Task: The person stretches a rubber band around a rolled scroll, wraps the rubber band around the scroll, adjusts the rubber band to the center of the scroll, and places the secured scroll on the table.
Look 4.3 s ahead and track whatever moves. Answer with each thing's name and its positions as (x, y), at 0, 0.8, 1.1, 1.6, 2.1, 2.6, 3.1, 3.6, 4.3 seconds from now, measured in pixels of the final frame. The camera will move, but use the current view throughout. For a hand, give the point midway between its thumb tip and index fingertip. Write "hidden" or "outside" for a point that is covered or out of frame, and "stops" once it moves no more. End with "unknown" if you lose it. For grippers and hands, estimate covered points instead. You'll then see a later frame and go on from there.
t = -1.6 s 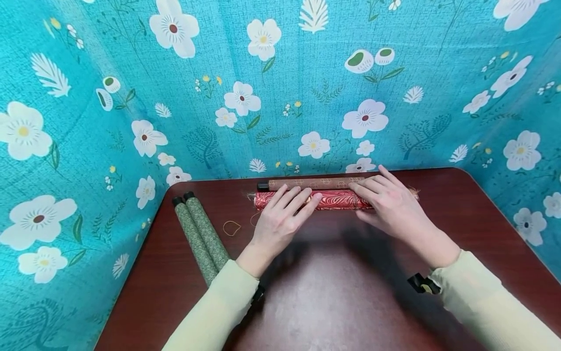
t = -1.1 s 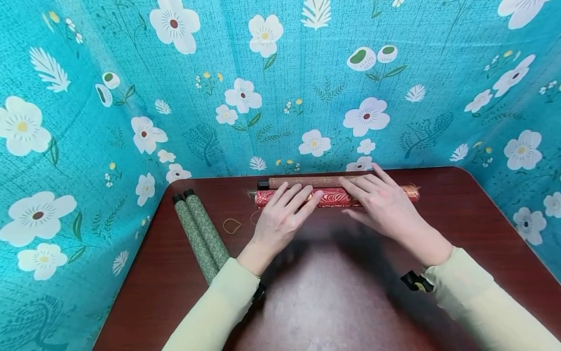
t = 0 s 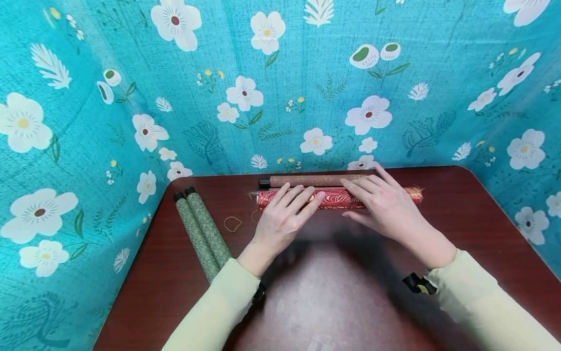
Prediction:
right hand: (350, 198) (350, 196) (346, 198) (353, 197) (345, 195) (344, 195) (338, 197) stops

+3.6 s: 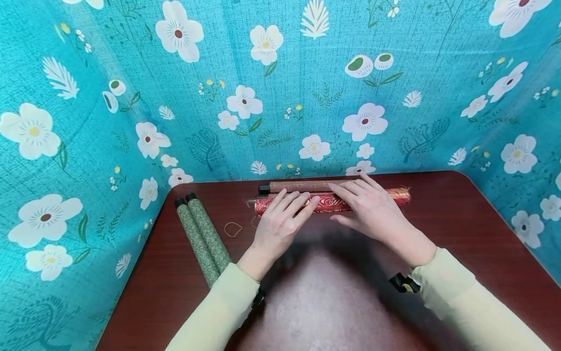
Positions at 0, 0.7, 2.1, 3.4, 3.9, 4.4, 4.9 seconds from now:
red and gold patterned roll: (332, 203) (333, 205) (345, 214) (346, 229) (343, 230) stops
left hand: (315, 204) (317, 205) (335, 217) (341, 231) (335, 232) stops
right hand: (337, 203) (337, 203) (370, 206) (368, 210) stops

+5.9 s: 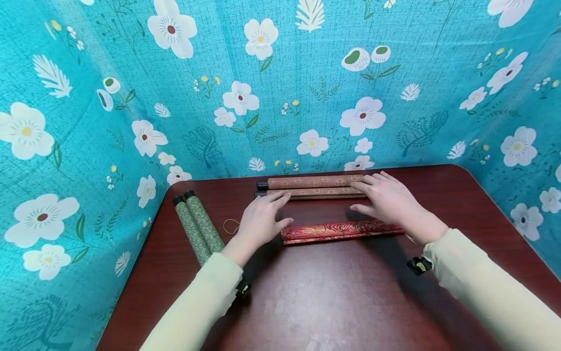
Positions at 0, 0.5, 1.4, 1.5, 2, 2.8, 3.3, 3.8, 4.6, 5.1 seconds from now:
yellow rubber band: (267, 217) (267, 217) (267, 217) (267, 217) (267, 217) (276, 218) (310, 216) (342, 221) (329, 223) (327, 217)
left hand: (297, 207) (273, 209) (272, 224) (271, 224) (269, 220) (272, 217) (284, 203) (298, 196) (306, 198) (305, 201)
right hand: (357, 196) (355, 202) (349, 216) (349, 216) (346, 217) (344, 218) (336, 212) (322, 203) (312, 195) (317, 196)

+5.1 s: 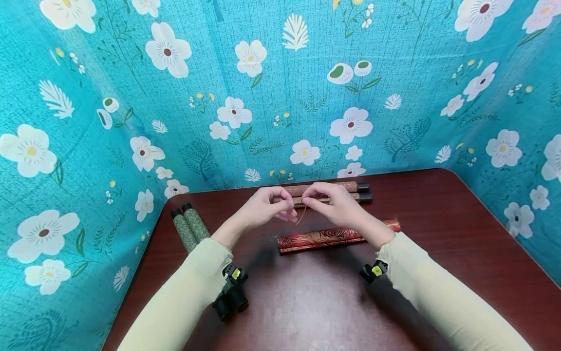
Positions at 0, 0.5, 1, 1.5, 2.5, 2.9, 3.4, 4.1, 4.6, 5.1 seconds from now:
yellow rubber band: (299, 211) (300, 209) (300, 208) (302, 209) (309, 218) (316, 215) (325, 212) (342, 207) (355, 205) (360, 205)
left hand: (297, 206) (301, 208) (302, 200) (305, 197) (309, 197) (307, 192) (298, 188) (306, 195) (312, 192) (312, 194)
right hand: (308, 201) (309, 200) (314, 199) (316, 200) (302, 219) (308, 207) (318, 208) (333, 203) (345, 201) (350, 200)

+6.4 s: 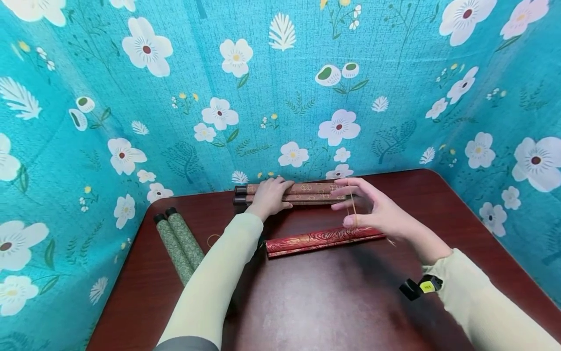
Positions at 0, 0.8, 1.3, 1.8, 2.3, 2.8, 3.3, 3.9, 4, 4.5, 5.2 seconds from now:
brown scroll with black ends: (297, 193) (288, 174) (283, 179) (279, 188) stops
yellow rubber band: (354, 206) (369, 198) (380, 190) (376, 189) (364, 184) (353, 181) (347, 183) (340, 183) (331, 185) stops
left hand: (298, 194) (288, 175) (283, 179) (279, 188) (277, 190) unknown
right hand: (344, 201) (363, 193) (374, 184) (371, 183) (359, 180) (348, 177) (341, 181) (345, 181) (347, 178) (351, 168) (348, 184)

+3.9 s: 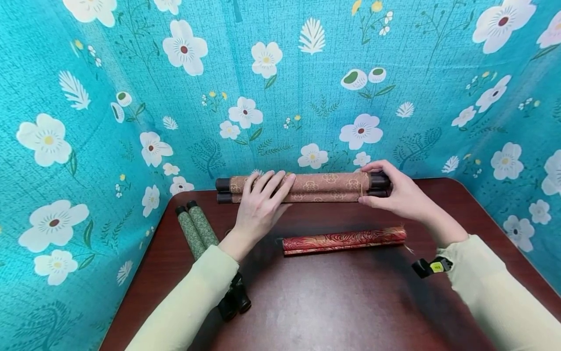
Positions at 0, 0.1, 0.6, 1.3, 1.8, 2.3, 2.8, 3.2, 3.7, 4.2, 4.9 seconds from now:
brown scroll with black ends: (302, 187) (302, 187) (302, 186) (300, 184) (304, 184) (307, 184) (306, 183) (301, 181) (302, 177) (299, 174) (295, 176)
yellow rubber band: (362, 186) (353, 187) (353, 186) (352, 184) (356, 184) (357, 183) (356, 179) (350, 185) (352, 194) (348, 197) (340, 193)
left hand: (299, 190) (299, 190) (298, 188) (298, 186) (301, 186) (304, 186) (304, 186) (301, 185) (300, 180) (298, 178) (294, 180)
right hand: (367, 184) (369, 181) (374, 171) (371, 187) (365, 191) (364, 186) (363, 185) (357, 202) (352, 207) (341, 207) (356, 202)

